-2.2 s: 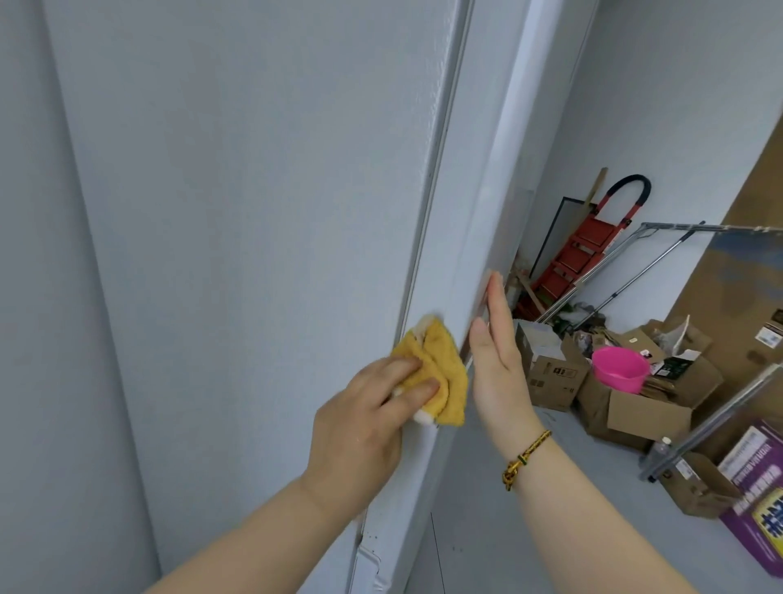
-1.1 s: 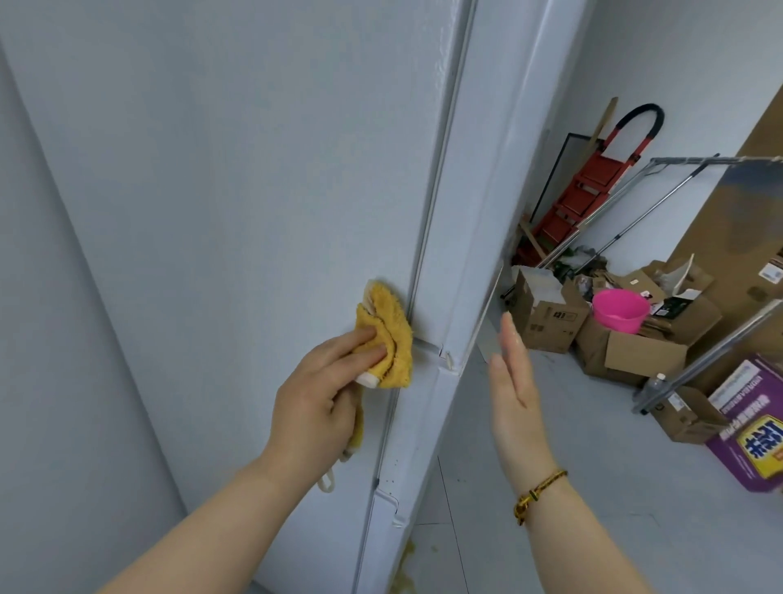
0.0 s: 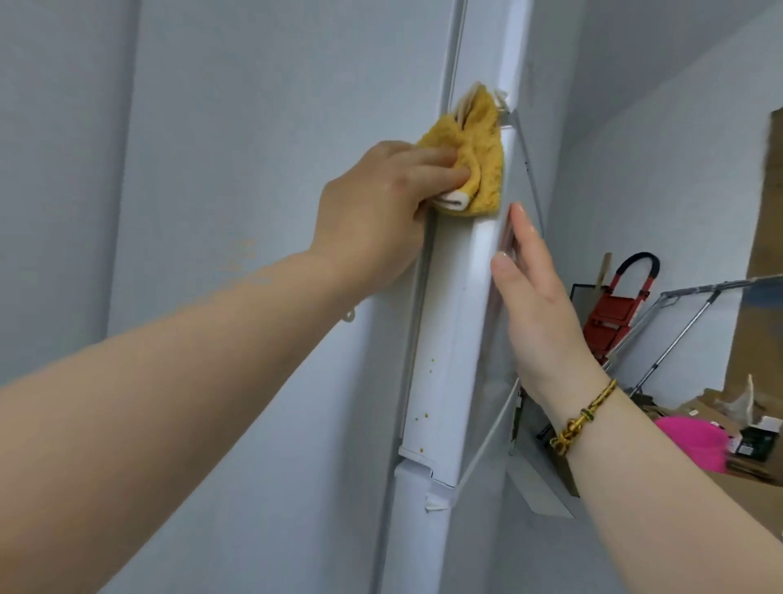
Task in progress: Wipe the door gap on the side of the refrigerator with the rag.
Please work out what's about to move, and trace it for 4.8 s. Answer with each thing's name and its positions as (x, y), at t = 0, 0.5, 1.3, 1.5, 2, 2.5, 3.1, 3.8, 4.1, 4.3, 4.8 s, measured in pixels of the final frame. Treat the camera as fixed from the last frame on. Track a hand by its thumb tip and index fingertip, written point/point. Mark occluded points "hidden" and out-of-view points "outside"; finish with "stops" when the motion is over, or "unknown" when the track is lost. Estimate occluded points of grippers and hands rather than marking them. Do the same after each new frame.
yellow rag with white trim: (462, 157) (452, 173) (441, 248) (429, 278) (428, 298) (414, 376) (321, 521) (404, 566) outside (401, 585) outside
left hand: (416, 189)/(466, 169) (432, 203)/(461, 209) (402, 278)/(436, 276) (418, 300)/(443, 298) (411, 334)/(444, 319) (396, 403)/(432, 391) (305, 545)/(339, 508) outside/(410, 560) outside outside/(406, 577) outside/(401, 583)
right hand: (489, 253)/(507, 197) (490, 249)/(509, 203) (492, 248)/(509, 205) (488, 248)/(511, 204) (471, 252)/(510, 202) (477, 249)/(510, 203) (408, 503)/(456, 444) (425, 508)/(474, 448) (428, 517)/(469, 453) (434, 522)/(472, 453) outside/(449, 566)

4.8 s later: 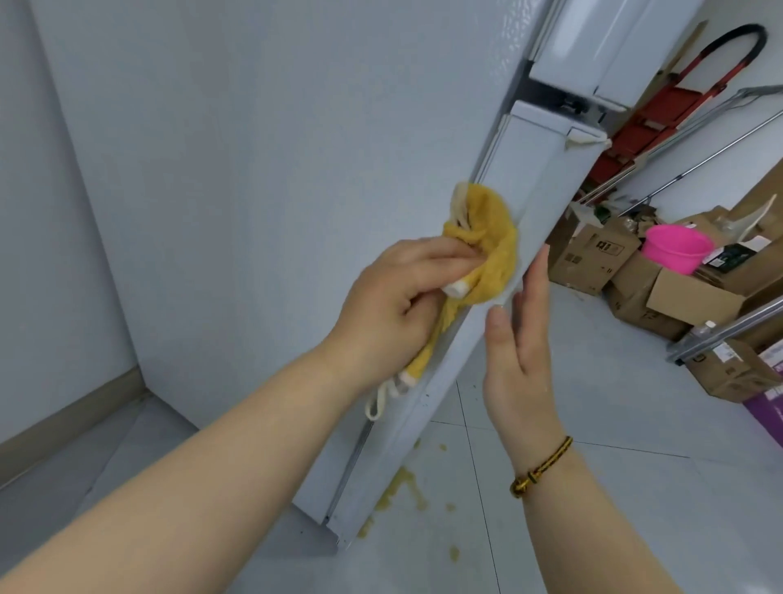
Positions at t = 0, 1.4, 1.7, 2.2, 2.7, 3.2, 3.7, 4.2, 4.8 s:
yellow rag with white trim: (473, 263) (389, 438) (369, 420) (387, 437) (387, 440) (418, 407) (381, 467) (384, 463) (374, 502)
left hand: (432, 281)/(484, 248) (365, 450)/(396, 430) (352, 430)/(372, 395) (363, 452)/(390, 432) (372, 447)/(401, 424) (404, 430)/(427, 401) (364, 485)/(384, 459) (382, 483)/(385, 438) (372, 516)/(380, 467)
right hand: (494, 298)/(541, 241) (466, 359)/(502, 322) (424, 408)/(457, 364) (413, 413)/(455, 370) (421, 419)/(453, 386) (426, 415)/(451, 388) (437, 417)/(453, 397) (416, 437)/(445, 400) (408, 438)/(446, 397)

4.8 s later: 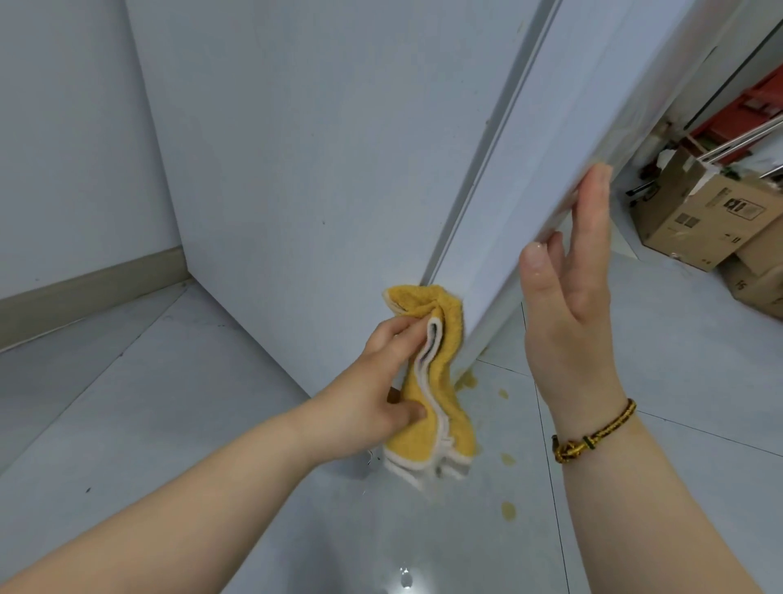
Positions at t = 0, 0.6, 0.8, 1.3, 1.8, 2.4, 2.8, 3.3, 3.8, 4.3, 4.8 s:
yellow rag with white trim: (432, 375) (430, 407) (465, 360) (433, 399) (433, 410) (421, 426) (413, 435) (405, 446) (369, 480) (389, 469) (393, 461)
left hand: (426, 400)/(449, 320) (449, 406)/(412, 359) (488, 358)/(446, 322) (451, 395)/(423, 343) (456, 406)/(413, 374) unknown
right hand: (516, 232)/(596, 166) (512, 243)/(599, 175) (509, 243)/(598, 179) (500, 256)/(571, 190) (502, 256)/(569, 192) unknown

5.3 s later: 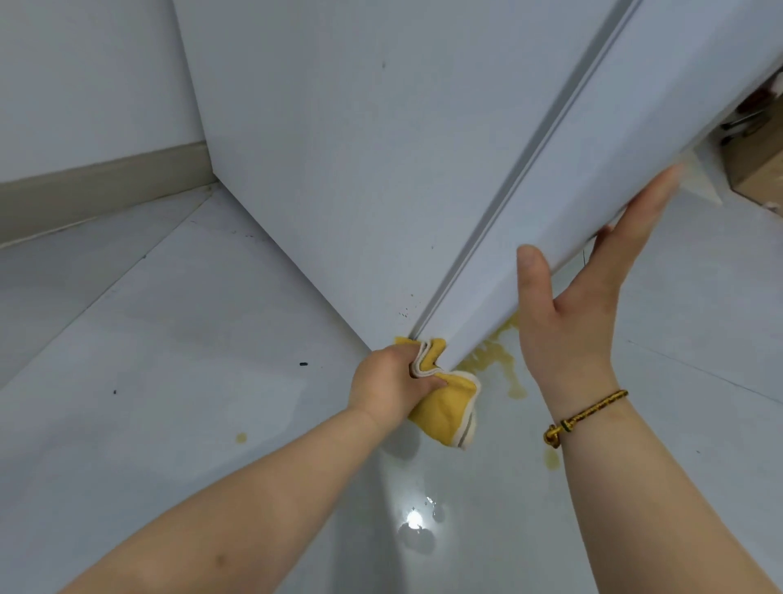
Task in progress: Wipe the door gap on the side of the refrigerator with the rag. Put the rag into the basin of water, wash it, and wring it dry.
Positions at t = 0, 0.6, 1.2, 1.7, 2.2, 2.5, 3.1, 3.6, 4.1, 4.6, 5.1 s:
yellow rag with white trim: (442, 393) (425, 294) (425, 305) (460, 292) (459, 60) hidden hidden hidden hidden hidden hidden
left hand: (445, 370)/(432, 374) (431, 248)/(395, 246) (427, 293)/(399, 256) (447, 238)/(446, 260) outside unknown
right hand: (528, 238)/(646, 192) (539, 250)/(667, 163) (533, 249)/(700, 145) (527, 243)/(688, 155) (557, 44)/outside unknown

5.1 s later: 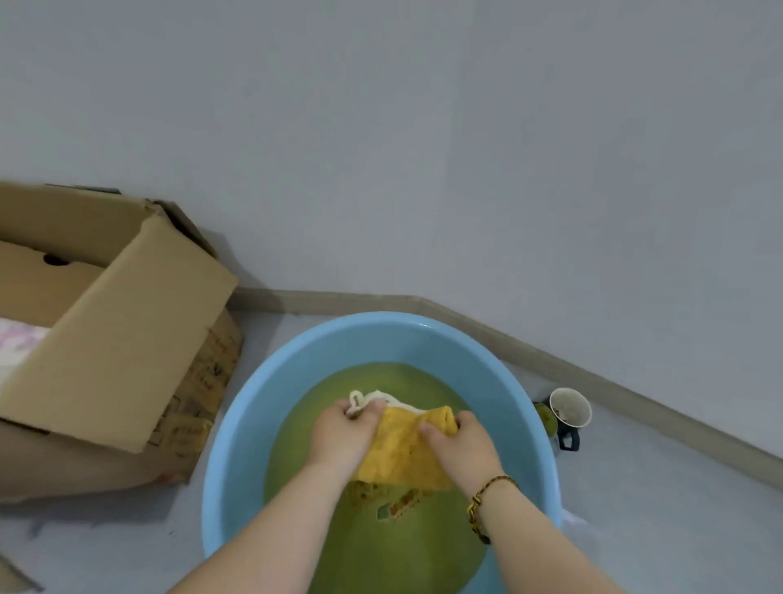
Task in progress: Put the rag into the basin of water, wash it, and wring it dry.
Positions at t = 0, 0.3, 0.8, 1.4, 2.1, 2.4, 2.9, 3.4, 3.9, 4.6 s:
yellow rag with white trim: (401, 446) (392, 443) (390, 444) (405, 448) (389, 461) (388, 447) (381, 435) (383, 403) (381, 428) (401, 428)
left hand: (381, 394)/(376, 408) (377, 432)/(360, 404) (363, 397)/(361, 403) (381, 395)/(398, 412) (385, 442)/(372, 429) (362, 411)/(358, 411) (357, 386)/(378, 412) (379, 339)/(399, 370) (400, 396)/(396, 421) (382, 434)/(390, 409)
right hand: (419, 417)/(436, 422) (405, 423)/(422, 407) (406, 419)/(406, 414) (415, 390)/(405, 411) (404, 441)/(422, 423) (408, 417)/(410, 414) (385, 411)/(387, 441) (374, 451)/(430, 361) (414, 384)/(406, 384) (394, 447)/(406, 443)

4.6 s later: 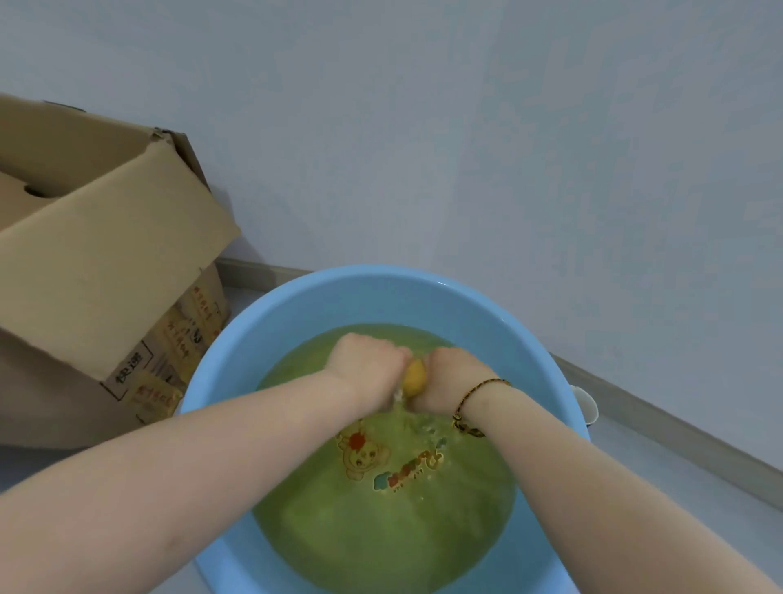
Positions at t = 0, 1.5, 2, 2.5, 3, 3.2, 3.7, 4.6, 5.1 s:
yellow rag with white trim: (412, 377) (394, 390) (411, 355) (393, 375) (415, 377) (462, 364) (457, 385) (528, 375) (567, 442)
left hand: (391, 381)/(401, 357) (407, 431)/(406, 421) (398, 307)/(409, 313) (404, 343)/(416, 334) (408, 342)/(417, 322) (398, 349)/(399, 273) (479, 374)/(480, 355) (499, 336)/(520, 321) (559, 394)/(555, 418)
right hand: (403, 397)/(417, 394) (417, 334)/(420, 344) (378, 392)/(392, 381) (354, 399)/(379, 400) (387, 397)/(408, 397) (436, 392)/(456, 393) (477, 346)/(492, 324) (620, 357)/(529, 367) (610, 438)/(621, 412)

